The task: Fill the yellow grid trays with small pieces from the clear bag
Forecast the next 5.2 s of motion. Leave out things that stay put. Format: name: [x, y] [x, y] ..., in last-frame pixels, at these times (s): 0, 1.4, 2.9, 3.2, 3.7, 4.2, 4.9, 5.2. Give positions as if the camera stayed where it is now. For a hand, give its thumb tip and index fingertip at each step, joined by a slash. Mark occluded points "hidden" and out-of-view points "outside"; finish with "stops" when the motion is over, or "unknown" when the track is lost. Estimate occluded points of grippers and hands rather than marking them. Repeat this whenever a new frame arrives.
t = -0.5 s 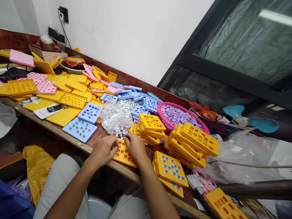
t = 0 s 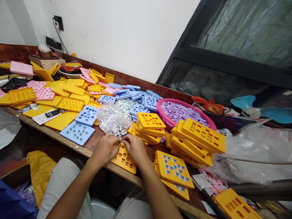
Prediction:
clear plastic bag of small pieces: [114, 118] [114, 118] [117, 114] stops
left hand: [118, 145]/[123, 142] [120, 150]/[122, 148] [108, 117]/[114, 111] [115, 118]/[109, 114] [111, 117]/[114, 108] [104, 135]/[106, 134] [112, 146]/[111, 145] [114, 149]/[112, 148]
right hand: [124, 141]/[123, 141] [124, 147]/[123, 148] [113, 135]/[114, 130] [117, 134]/[117, 125] [116, 133]/[113, 128] [117, 134]/[114, 131] [113, 132]/[113, 133] [113, 134]/[113, 135]

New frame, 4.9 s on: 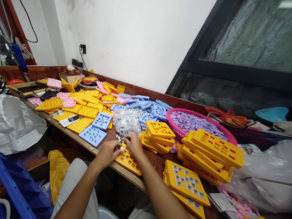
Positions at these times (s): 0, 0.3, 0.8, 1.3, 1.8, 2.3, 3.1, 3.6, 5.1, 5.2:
yellow grid tray: [129, 159] [129, 159] [129, 159] [129, 159] [129, 159] [129, 159] [128, 161] [130, 164] [135, 167] [135, 167]
left hand: [123, 149]/[121, 149] [124, 153]/[122, 152] [128, 153]/[130, 153] [129, 153]/[128, 152] [129, 153]/[128, 154] [130, 160]/[129, 156] [118, 143]/[119, 143] [113, 144]/[118, 141] [128, 158]/[130, 159] [127, 160]/[128, 162]
right hand: [124, 137]/[123, 139] [123, 139]/[123, 140] [132, 141]/[131, 144] [136, 155]/[135, 156] [138, 155]/[136, 157] [138, 154]/[137, 156] [130, 159]/[134, 163] [121, 143]/[119, 144] [138, 157]/[142, 160] [136, 160]/[141, 162]

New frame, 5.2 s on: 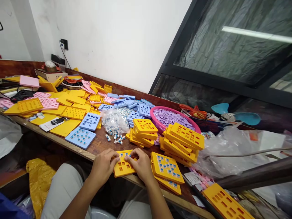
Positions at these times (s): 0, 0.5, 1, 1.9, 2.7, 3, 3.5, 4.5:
left hand: [118, 158]/[119, 159] [119, 166]/[120, 167] [119, 164]/[120, 166] [122, 173]/[122, 167] [116, 144]/[115, 144] [125, 166]/[123, 163] [125, 169]/[121, 165] [122, 162]/[123, 158]
right hand: [126, 156]/[131, 158] [128, 162]/[130, 163] [130, 160]/[129, 162] [131, 160]/[128, 160] [129, 160]/[128, 161] [129, 158]/[126, 159] [127, 170]/[123, 163] [121, 142]/[120, 142]

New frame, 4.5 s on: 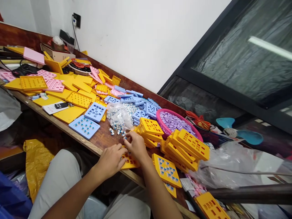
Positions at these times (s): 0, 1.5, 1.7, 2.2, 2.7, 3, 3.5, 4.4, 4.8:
left hand: [126, 158]/[127, 154] [126, 157]/[127, 157] [126, 157]/[127, 159] [126, 156]/[126, 159] [125, 159]/[125, 160] [130, 167]/[128, 162] [127, 161]/[127, 157] [116, 135]/[117, 131] [123, 167]/[126, 162]
right hand: [125, 139]/[125, 138] [133, 152]/[133, 154] [134, 152]/[133, 154] [133, 152]/[132, 155] [131, 158]/[131, 158] [127, 142]/[124, 139] [141, 155]/[136, 149] [134, 160]/[132, 157] [127, 155]/[128, 156]

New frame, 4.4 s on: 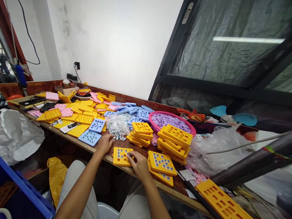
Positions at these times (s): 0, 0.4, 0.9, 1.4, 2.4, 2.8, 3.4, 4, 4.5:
left hand: [114, 140]/[114, 138] [120, 162]/[121, 158] [120, 160]/[122, 160] [119, 159]/[122, 157] [118, 160]/[119, 154] [118, 158]/[120, 158] [119, 159]/[118, 160] [119, 160]/[119, 159] [115, 139]/[116, 138]
right hand: [129, 156]/[127, 154] [123, 154]/[125, 155] [125, 155]/[124, 154] [125, 154]/[124, 155] [115, 146]/[112, 142] [107, 137]/[107, 136] [128, 156]/[126, 153] [130, 155]/[128, 155] [130, 156]/[128, 156]

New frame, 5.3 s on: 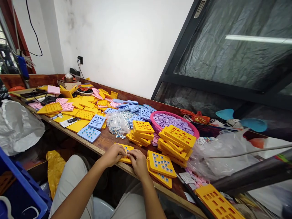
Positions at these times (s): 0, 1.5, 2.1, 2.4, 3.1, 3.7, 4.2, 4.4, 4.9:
left hand: [124, 155]/[127, 159] [121, 157]/[123, 147] [123, 163]/[123, 148] [119, 154]/[122, 144] [115, 135]/[117, 134] [127, 160]/[129, 161] [128, 159]/[129, 160] [129, 160]/[130, 161] [129, 164]/[132, 162]
right hand: [129, 154]/[126, 154] [125, 155]/[123, 155] [123, 160]/[122, 158] [122, 161]/[122, 162] [119, 134]/[118, 134] [132, 161]/[130, 155] [134, 161]/[130, 159] [134, 161]/[130, 159] [131, 171]/[127, 159]

